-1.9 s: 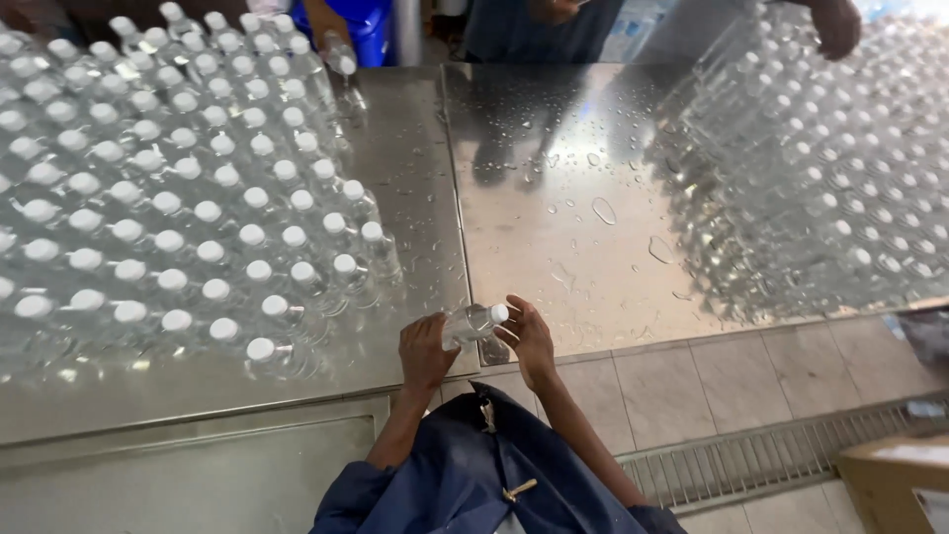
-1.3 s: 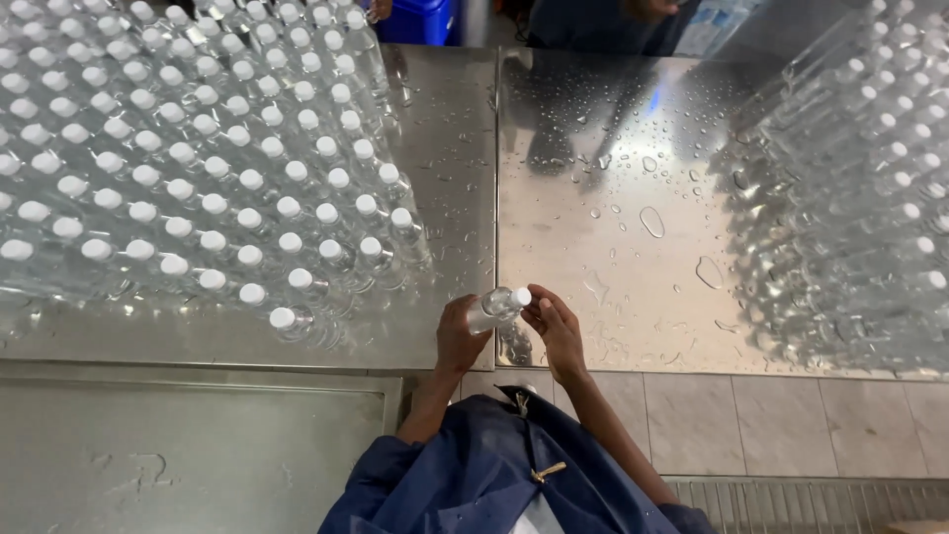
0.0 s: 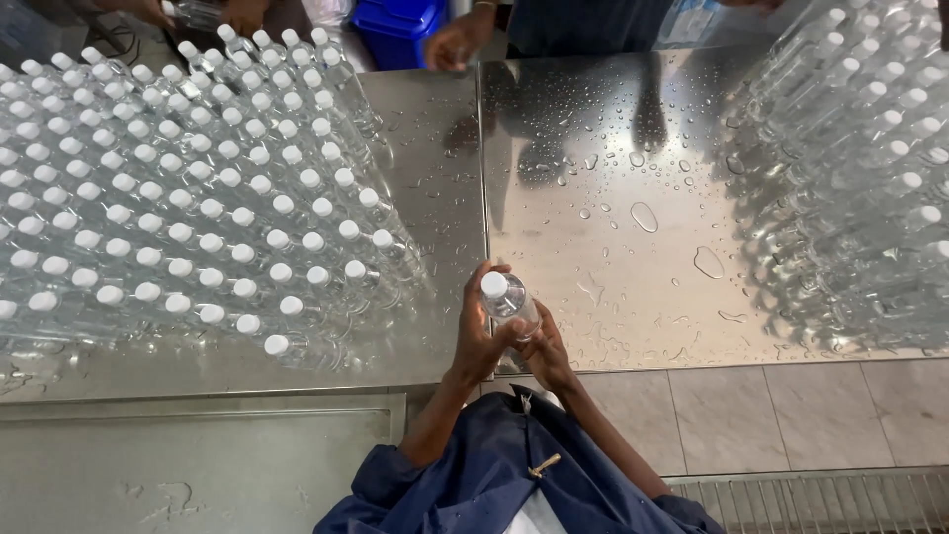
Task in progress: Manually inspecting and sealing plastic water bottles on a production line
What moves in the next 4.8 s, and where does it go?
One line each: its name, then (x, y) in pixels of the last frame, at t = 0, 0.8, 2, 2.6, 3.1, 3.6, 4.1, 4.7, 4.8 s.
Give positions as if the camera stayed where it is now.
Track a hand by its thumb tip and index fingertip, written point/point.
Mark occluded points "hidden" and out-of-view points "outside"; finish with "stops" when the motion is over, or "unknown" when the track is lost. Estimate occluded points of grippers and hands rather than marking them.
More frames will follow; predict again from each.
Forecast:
clear water bottle with white cap: (507, 303) (546, 315) (536, 362) (542, 370) (766, 347) (673, 353) (872, 363) outside outside
left hand: (525, 325)/(488, 264) (524, 307)/(537, 274) (543, 312)/(532, 278) (534, 334)/(547, 356) (495, 335)/(499, 361) (451, 308)/(473, 336) (637, 443)/(627, 441) (768, 329)/(752, 355) (750, 307)/(728, 331)
right hand: (541, 331)/(531, 296) (539, 333)/(526, 302) (554, 346)/(546, 324) (585, 332)/(558, 320) (576, 343)/(552, 349) (578, 367)/(554, 354) (584, 363)/(564, 360) (658, 345)/(639, 366) (683, 334)/(656, 329)

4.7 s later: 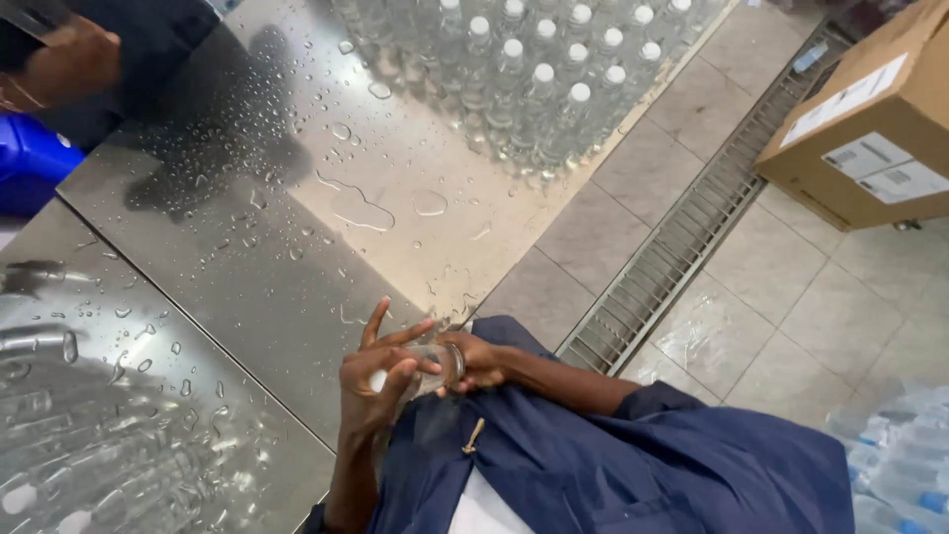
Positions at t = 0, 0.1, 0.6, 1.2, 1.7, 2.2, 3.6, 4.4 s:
clear water bottle with white cap: (417, 369) (409, 347) (512, 218) (519, 188) (525, 162) stops
clear water bottle with white cap: hidden hidden hidden outside (259, 509) (292, 469) (280, 462) (286, 501)
left hand: (412, 352)/(429, 369) (396, 328)/(413, 344) (411, 364)/(379, 340) (162, 507)/outside (276, 494)/(233, 481) (248, 458)/(258, 422) (211, 467)/(224, 439) (229, 513)/(247, 481)
right hand: (427, 335)/(429, 362) (425, 323)/(418, 318) (506, 225)/(526, 197) (464, 223)/(493, 201) (318, 506)/(304, 472) (342, 481)/(341, 454) (343, 456)/(316, 412) (351, 413)/(345, 461)

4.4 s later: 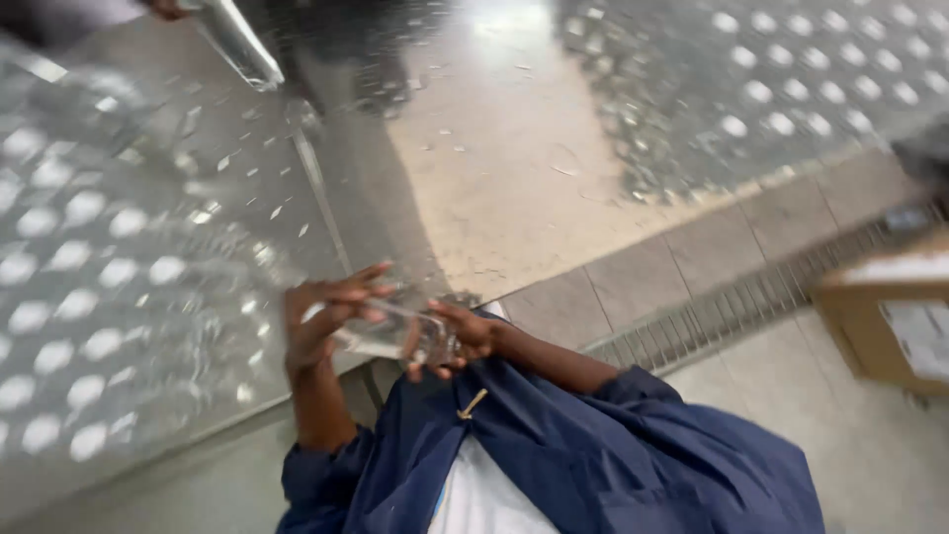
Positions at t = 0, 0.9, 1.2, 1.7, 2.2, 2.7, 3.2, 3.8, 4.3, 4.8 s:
clear water bottle with white cap: (383, 329) (460, 317) (457, 266) (459, 289) (470, 267) (507, 237) (592, 189) (654, 108) hidden hidden
left hand: (351, 307)/(372, 291) (474, 292)/(488, 300) (361, 246)/(368, 220) (440, 267)/(456, 278) (390, 224)/(419, 255) (525, 191)/(514, 225) (573, 213)/(558, 175) (440, 298)/(433, 285) (248, 386)/(211, 397) (237, 389)/(204, 381)
right hand: (436, 297)/(406, 336) (452, 297)/(445, 339) (496, 276)/(491, 245) (512, 272)/(484, 293) (522, 257)/(491, 257) (521, 231)/(501, 250) (561, 204)/(592, 196) (619, 136)/(627, 149) (400, 248)/(397, 243) (225, 302)/(232, 249)

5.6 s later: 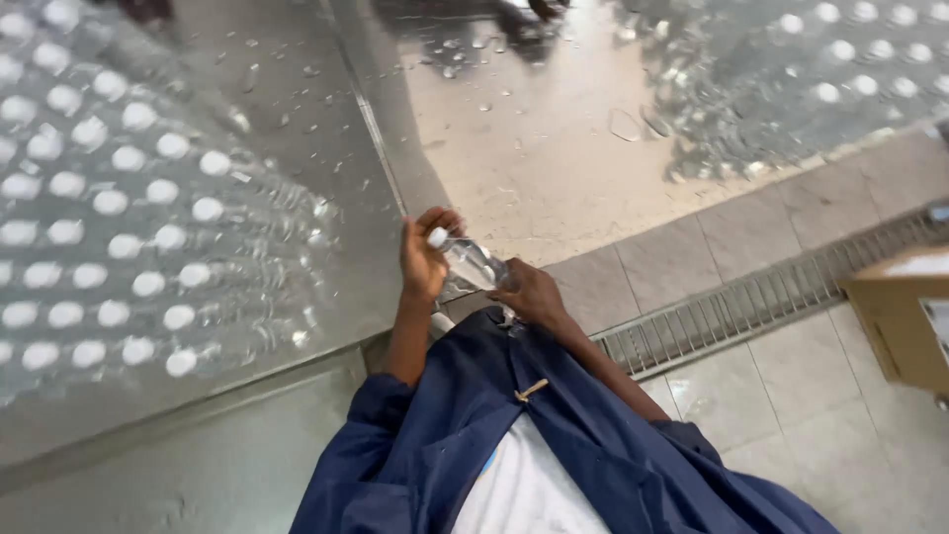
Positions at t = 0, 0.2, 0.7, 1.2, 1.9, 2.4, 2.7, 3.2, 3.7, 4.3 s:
clear water bottle with white cap: (470, 260) (478, 253) (466, 235) (450, 243) (488, 259) (505, 243) (484, 209) (494, 232) (502, 244) (512, 255)
left hand: (403, 217)/(436, 206) (410, 210)/(443, 197) (401, 214)/(437, 179) (384, 223)/(419, 195) (470, 248)/(498, 230) (513, 220)/(521, 204) (430, 185)/(433, 169) (453, 206)/(457, 189) (477, 217)/(482, 198) (475, 227)/(496, 228)
right hand: (488, 293)/(501, 266) (488, 287)/(507, 249) (451, 273)/(455, 212) (450, 268)/(458, 232) (505, 289)/(470, 270) (512, 206)/(488, 229) (531, 221)/(500, 195) (524, 216)/(503, 223) (516, 220)/(497, 245) (545, 224)/(512, 249)

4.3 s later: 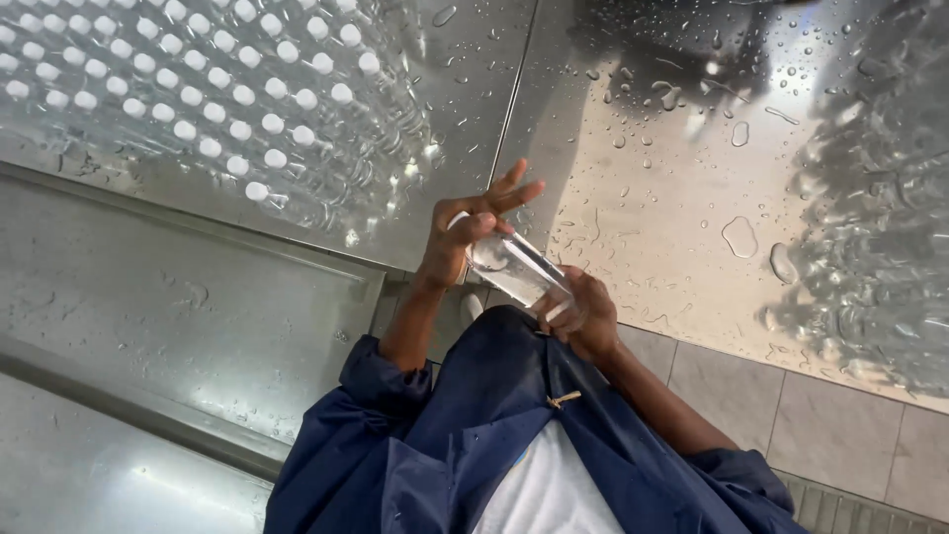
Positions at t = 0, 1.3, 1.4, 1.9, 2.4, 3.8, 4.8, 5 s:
clear water bottle with white cap: (515, 268) (531, 246) (542, 261) (599, 273) (760, 280) hidden hidden hidden
clear water bottle with white cap: (331, 159) hidden hidden hidden hidden (369, 187) (502, 233) (506, 230)
left hand: (493, 222)/(514, 236) (464, 189)/(484, 213) (492, 212)/(505, 234) (662, 257)/(632, 274) (719, 277)/(729, 217) (369, 171)/(365, 152) (456, 175)/(489, 169) (462, 173)/(495, 167)
right hand: (578, 268)/(541, 274) (609, 278)/(578, 247) (607, 273)/(584, 254) (624, 269)/(597, 267) (722, 272)/(764, 287) (397, 226)/(410, 178) (500, 272)/(511, 261) (503, 269)/(514, 256)

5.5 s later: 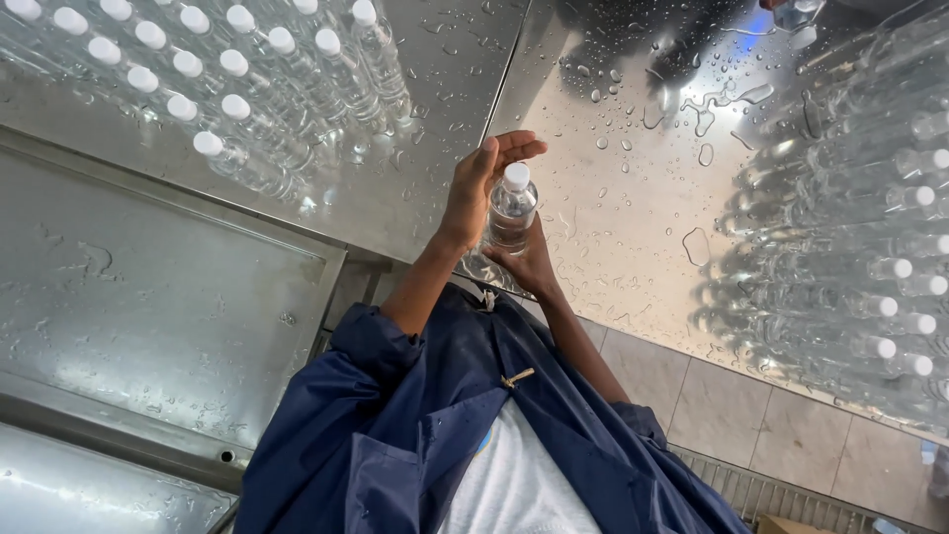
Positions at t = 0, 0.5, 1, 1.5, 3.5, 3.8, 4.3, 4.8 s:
clear water bottle with white cap: (512, 208) (525, 214) (489, 218) (519, 220) (488, 269) (500, 202) (459, 216) (500, 235)
left hand: (486, 141)/(532, 136) (517, 160)/(560, 159) (444, 152)/(487, 156) (528, 151)/(537, 145) (515, 245)/(549, 244) (462, 122)/(490, 115) (443, 162)/(461, 180) (435, 147)/(471, 163)
right hand: (475, 249)/(507, 204) (482, 235)/(493, 208) (495, 249)/(515, 230) (541, 254)/(540, 221) (503, 254)/(466, 294) (557, 243)/(549, 222) (521, 243)/(488, 237) (553, 271)/(551, 230)

